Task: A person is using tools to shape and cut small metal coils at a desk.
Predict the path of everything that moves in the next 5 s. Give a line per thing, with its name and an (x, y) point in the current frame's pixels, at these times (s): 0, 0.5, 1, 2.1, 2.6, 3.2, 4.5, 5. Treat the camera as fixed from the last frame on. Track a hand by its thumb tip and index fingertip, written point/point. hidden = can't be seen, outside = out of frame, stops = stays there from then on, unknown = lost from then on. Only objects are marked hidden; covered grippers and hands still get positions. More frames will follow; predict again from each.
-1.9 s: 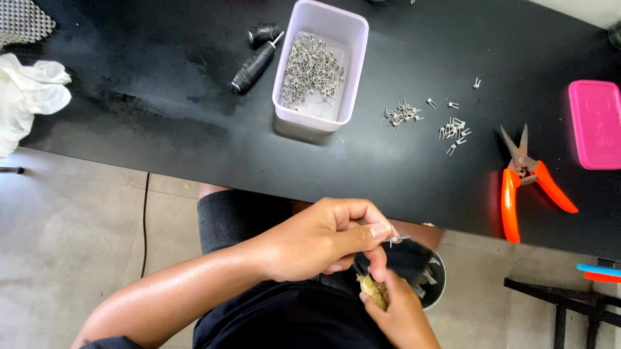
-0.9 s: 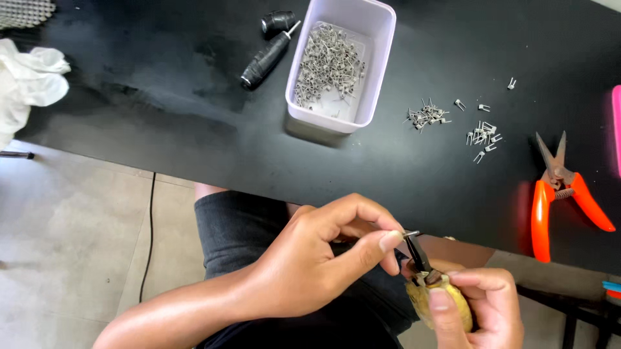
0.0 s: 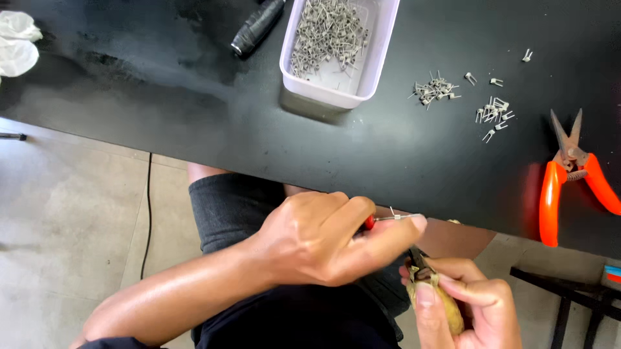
pliers with yellowish wrapped handles: (427, 285) (432, 286) (432, 278) (432, 280) (439, 282) (438, 282) (447, 293) (438, 286)
coiling rod with red and black handle: (371, 222) (377, 236) (385, 232) (388, 237) (390, 235) (389, 225) (395, 257) (383, 256)
small metal coil with two parallel legs: (397, 216) (404, 230) (408, 222) (412, 227) (419, 228) (419, 219) (427, 251) (414, 243)
left hand: (392, 213)/(409, 221) (390, 229)/(393, 237) (392, 223)/(406, 226) (397, 229)/(411, 229) (401, 230)/(420, 222) (412, 227)/(416, 210) (408, 256)/(413, 208) (396, 237)/(423, 248)
right hand: (425, 290)/(448, 293) (444, 290)/(453, 282) (428, 289)/(445, 289) (441, 297)/(452, 290) (434, 292)/(458, 292) (432, 292)/(456, 301) (448, 308)/(467, 303) (438, 298)/(456, 292)

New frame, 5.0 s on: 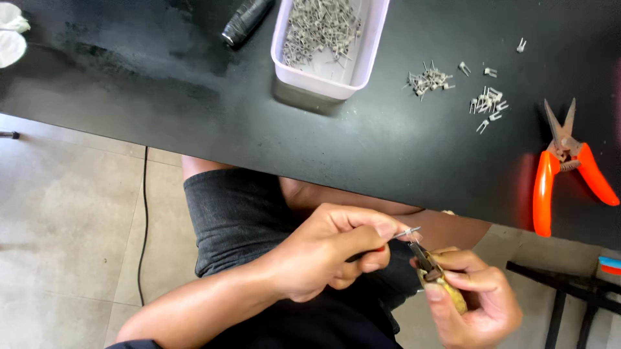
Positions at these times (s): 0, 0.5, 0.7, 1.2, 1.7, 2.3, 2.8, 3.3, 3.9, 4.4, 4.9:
pliers with yellowish wrapped handles: (433, 275) (433, 277) (433, 274) (432, 275) (433, 269) (433, 277) (439, 282) (445, 294) (417, 302) (406, 298) (436, 307)
coiling rod with red and black handle: (378, 245) (378, 233) (378, 235) (382, 229) (381, 223) (383, 230) (390, 227) (385, 241) (418, 280) (408, 281) (399, 279)
small metal coil with two parallel legs: (408, 233) (413, 229) (410, 229) (415, 227) (412, 221) (411, 228) (417, 230) (418, 242) (430, 300) (381, 288) (400, 293)
left hand: (390, 226)/(418, 237) (406, 252)/(413, 219) (386, 220)/(411, 231) (407, 240)/(416, 216) (400, 233)/(399, 203) (401, 225)/(409, 205) (410, 224)/(409, 223) (406, 245)/(406, 235) (421, 292)/(417, 282) (408, 272)/(411, 276) (405, 275)/(412, 280)
right hand: (432, 287)/(450, 281) (432, 290)/(451, 284) (427, 284)/(448, 280) (429, 286)/(448, 283) (428, 277)/(448, 280) (429, 288)/(449, 285) (438, 292)/(457, 292) (452, 302)/(463, 300) (428, 315)/(407, 274) (417, 298)/(396, 276) (457, 315)/(435, 311)

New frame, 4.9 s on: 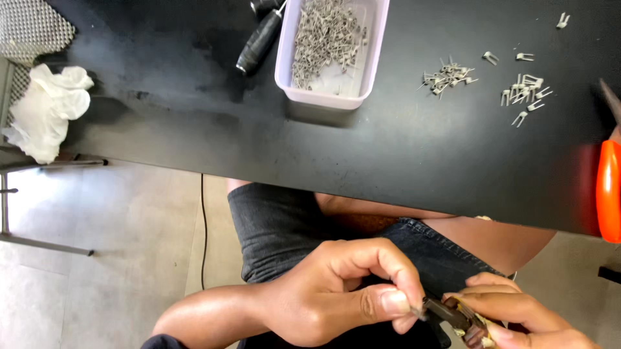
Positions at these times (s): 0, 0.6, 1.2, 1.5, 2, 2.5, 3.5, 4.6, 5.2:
pliers with yellowish wrapped handles: (471, 327) (469, 314) (462, 313) (459, 305) (465, 305) (468, 311) (453, 333) outside outside
coiling rod with red and black handle: (400, 302) (373, 292) (378, 252) (378, 246) (387, 245) (385, 258) (386, 325) (387, 297) (382, 291)
small metal coil with two parallel legs: (418, 312) (403, 315) (432, 260) (436, 256) (440, 250) (437, 263) hidden hidden hidden
left hand: (405, 297)/(416, 302) (407, 307)/(398, 311) (407, 252)/(406, 264) (408, 246)/(403, 255) (412, 238)/(412, 250) (413, 255)/(403, 265) outside (403, 344)/outside (408, 346)/(441, 331)
right hand: (496, 338)/(470, 332) (483, 328)/(489, 316) (473, 333)/(489, 324) (463, 321)/(478, 318) (471, 318)/(488, 312) (482, 323)/(469, 307) outside outside outside/(475, 346)

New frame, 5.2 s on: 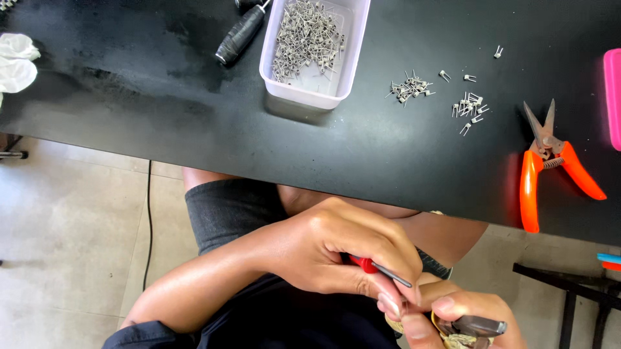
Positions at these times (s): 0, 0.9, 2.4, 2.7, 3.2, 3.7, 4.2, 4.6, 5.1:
pliers with yellowish wrapped handles: (460, 333) (420, 266) hidden hidden (386, 272) stops
coiling rod with red and black handle: (366, 264) (354, 249) hidden hidden hidden hidden hidden (344, 276) (339, 282)
small metal coil with two parallel legs: hidden hidden (396, 168) (396, 168) (440, 123) hidden hidden hidden (471, 118)
left hand: (391, 308)/(417, 294) (397, 263)/(404, 256) (391, 214)/(360, 223) (394, 217)/(370, 225) (387, 228)/(347, 226) (374, 260)/(344, 266) (366, 278)/(375, 282) (370, 285)/(379, 285) (368, 294)/(375, 290)
right hand: (414, 321)/(439, 311) (403, 268)/(412, 248) (421, 182)/(407, 175) (402, 168)/(403, 154) (427, 119)/(431, 101) (469, 95)/(466, 94) (432, 96)/(423, 69) (457, 134)/(441, 117) (448, 161)/(414, 122)

